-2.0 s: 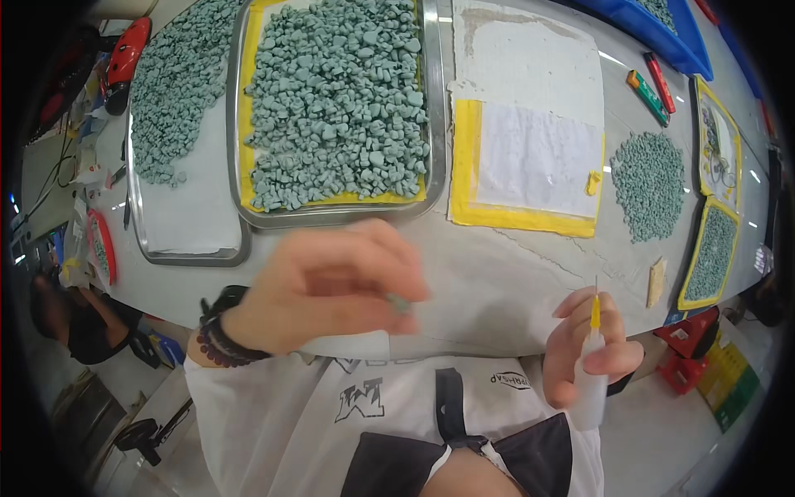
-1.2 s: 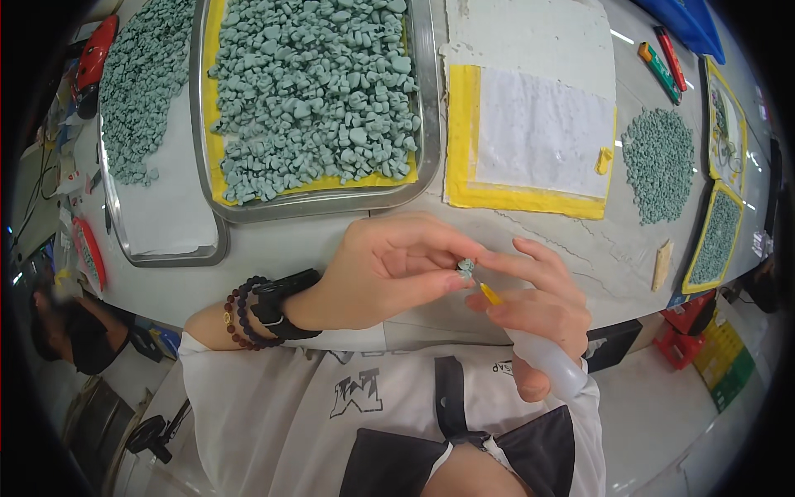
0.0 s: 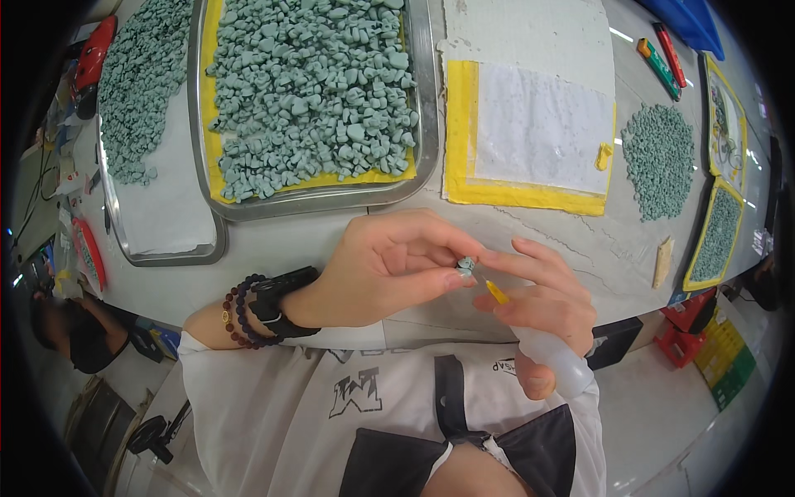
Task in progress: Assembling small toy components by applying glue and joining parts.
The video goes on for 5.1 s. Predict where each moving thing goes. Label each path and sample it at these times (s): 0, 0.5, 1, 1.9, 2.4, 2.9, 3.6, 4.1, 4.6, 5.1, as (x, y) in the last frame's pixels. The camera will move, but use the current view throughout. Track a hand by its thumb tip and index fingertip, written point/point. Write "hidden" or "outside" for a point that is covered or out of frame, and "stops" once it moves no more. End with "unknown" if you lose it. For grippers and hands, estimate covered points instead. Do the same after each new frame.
glue bottle with yellow nozzle: (547, 352) (550, 352) (500, 279) stops
green stone-like toy piece: (466, 266) (460, 259) (448, 263) (450, 256) (460, 261) (461, 268) (462, 267) (463, 266) hidden hidden
left hand: (446, 285)/(473, 252) (439, 277)/(463, 245) (433, 275)/(454, 245) (432, 271)/(456, 243) (444, 278)/(466, 243) (441, 278)/(468, 252) (438, 270)/(463, 266) (440, 267)/(464, 257) (436, 278)/(465, 260) (217, 172)/(221, 144)
right hand: (538, 393)/(509, 309) (524, 377)/(508, 307) (645, 249)/(652, 241) (541, 285)/(551, 276) (484, 275)/(485, 266) (491, 285)/(489, 276) (481, 281)/(482, 264) (481, 284)/(483, 269) (477, 282)/(476, 266) (473, 310)/(498, 247)

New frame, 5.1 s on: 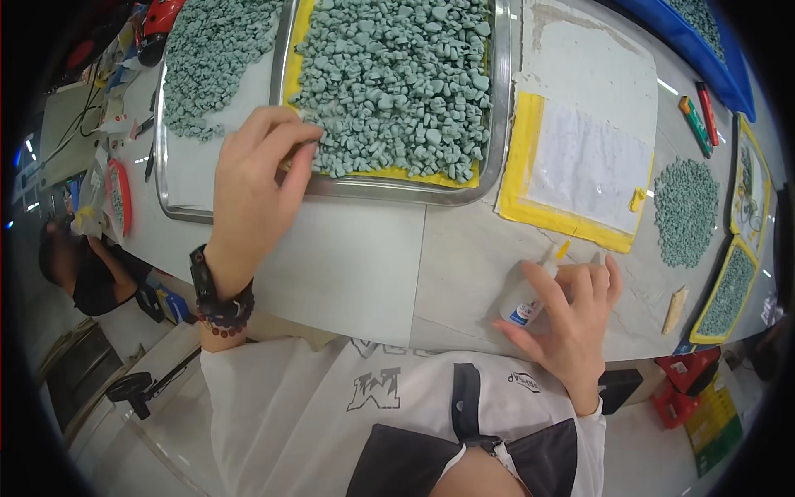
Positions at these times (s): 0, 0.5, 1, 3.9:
glue bottle with yellow nozzle: (528, 296) (583, 351) (619, 361) (575, 348)
left hand: (291, 144)/(303, 120) (305, 136)/(317, 119) (336, 145)/(365, 115) unknown
right hand: (500, 321)/(534, 266) (517, 342)/(579, 318) (567, 388)/(617, 328) (556, 369)/(546, 310)

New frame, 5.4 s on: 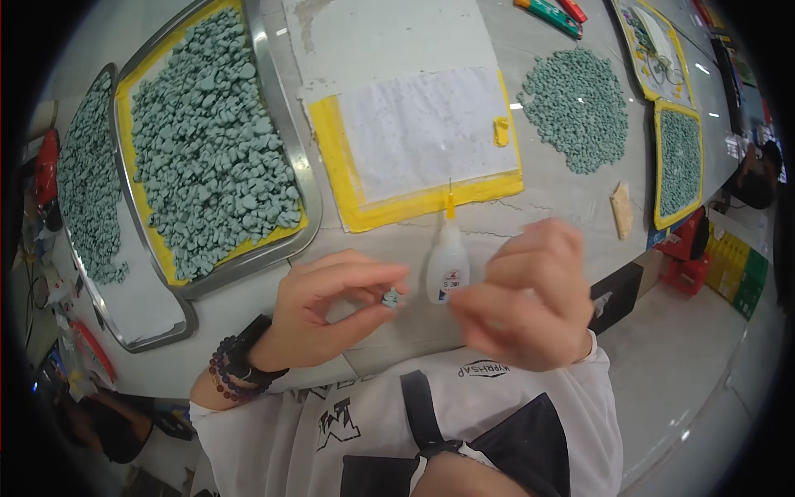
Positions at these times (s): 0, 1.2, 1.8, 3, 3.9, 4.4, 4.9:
green stone-like toy piece: (390, 298) (404, 321) (403, 312) (402, 293) (399, 293) stops
left hand: (379, 306)/(397, 268) (394, 340)/(418, 284) (391, 330)/(415, 272) (385, 311)/(410, 277) (380, 298)/(402, 278) (380, 296)/(396, 268) (381, 299)/(396, 279)
right hand: (469, 293)/(472, 292) (421, 295)/(419, 297) (437, 279)/(427, 280) (426, 301)/(419, 290) (425, 295)/(415, 286) (419, 286)/(409, 285) (417, 290)/(412, 279)

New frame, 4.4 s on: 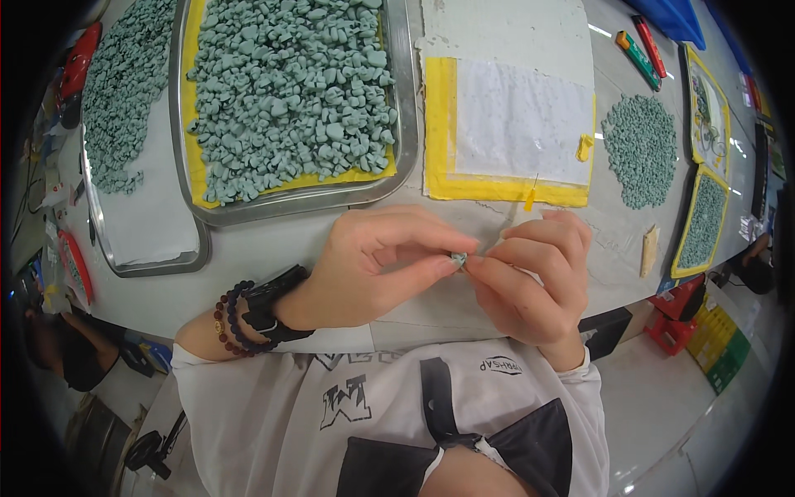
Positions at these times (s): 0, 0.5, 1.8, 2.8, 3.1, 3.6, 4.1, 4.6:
glue bottle with yellow nozzle: (520, 224) (520, 224) (520, 224) (520, 224) (520, 224) (520, 224) (520, 224) (556, 324)
left hand: (436, 268)/(465, 242) (436, 271)/(462, 253) (432, 270)/(458, 253) (441, 275)/(466, 254) (435, 268)/(459, 257) (417, 274)/(447, 266) (193, 132)/(198, 114) (250, 163)/(260, 128)
right hand: (477, 267)/(479, 262) (476, 270)/(484, 257) (475, 267)/(476, 255) (484, 274)/(488, 262) (479, 268)/(481, 259) (511, 274)/(516, 264) (505, 297)/(532, 225) (498, 319)/(549, 261)

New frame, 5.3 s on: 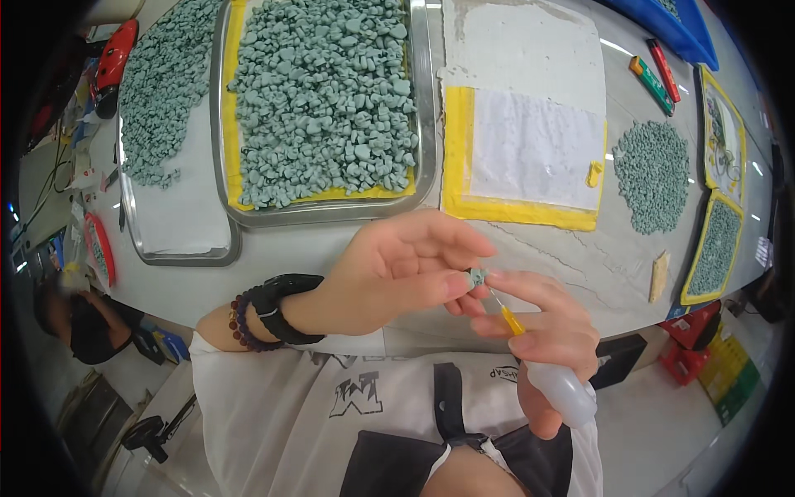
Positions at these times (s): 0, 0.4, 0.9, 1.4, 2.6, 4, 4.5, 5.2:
glue bottle with yellow nozzle: (553, 379) (550, 359) (543, 354) (540, 353) (544, 356) (515, 257) stops
green stone-like toy piece: (476, 277) (469, 272) (467, 280) (467, 280) (466, 282) (454, 283) (470, 312) (468, 298)
left hand: (454, 282)/(481, 250) (448, 286)/(471, 252) (450, 298)/(473, 259) (449, 299)/(471, 260) (448, 298)/(470, 258) (440, 290)/(459, 265) (458, 326)/(494, 280) (448, 311)/(482, 278)
right hand: (548, 448)/(504, 340) (553, 424)/(503, 326) (535, 408)/(501, 319) (541, 406)/(506, 317) (550, 408)/(511, 321) (634, 235)/(642, 232) (494, 311)/(501, 292) (485, 303)/(497, 290)

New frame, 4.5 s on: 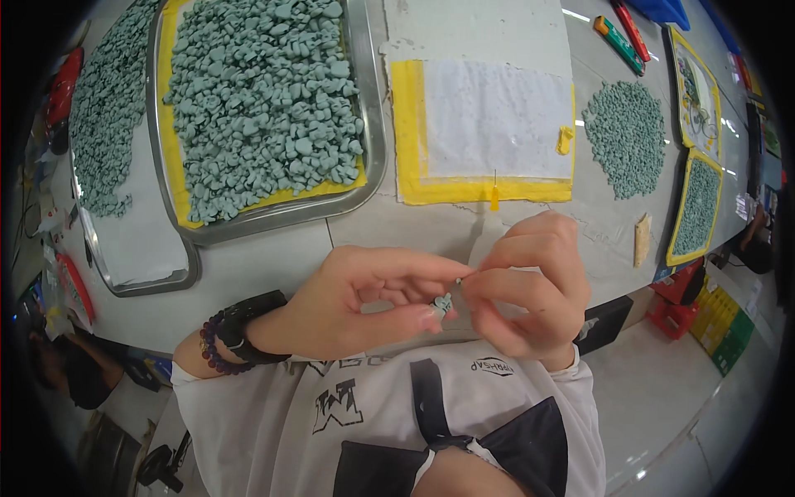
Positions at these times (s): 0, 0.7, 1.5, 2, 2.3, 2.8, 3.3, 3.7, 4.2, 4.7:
green stone-like toy piece: (442, 304) (438, 290) (435, 285) (432, 284) (431, 284) (434, 297) stops
left hand: (431, 321)/(464, 267) (418, 306)/(450, 266) (410, 296)/(435, 271) (406, 296)/(434, 267) (407, 295)/(429, 272) (414, 303)/(423, 295) (418, 308)/(423, 300) (413, 303)/(424, 294) stops
right hand: (468, 300)/(473, 281) (457, 293)/(468, 279) (452, 288)/(457, 279) (449, 293)/(452, 277) (449, 291)/(452, 277) (462, 298)/(457, 287) (452, 301)/(454, 291) (453, 300)/(455, 290) stops

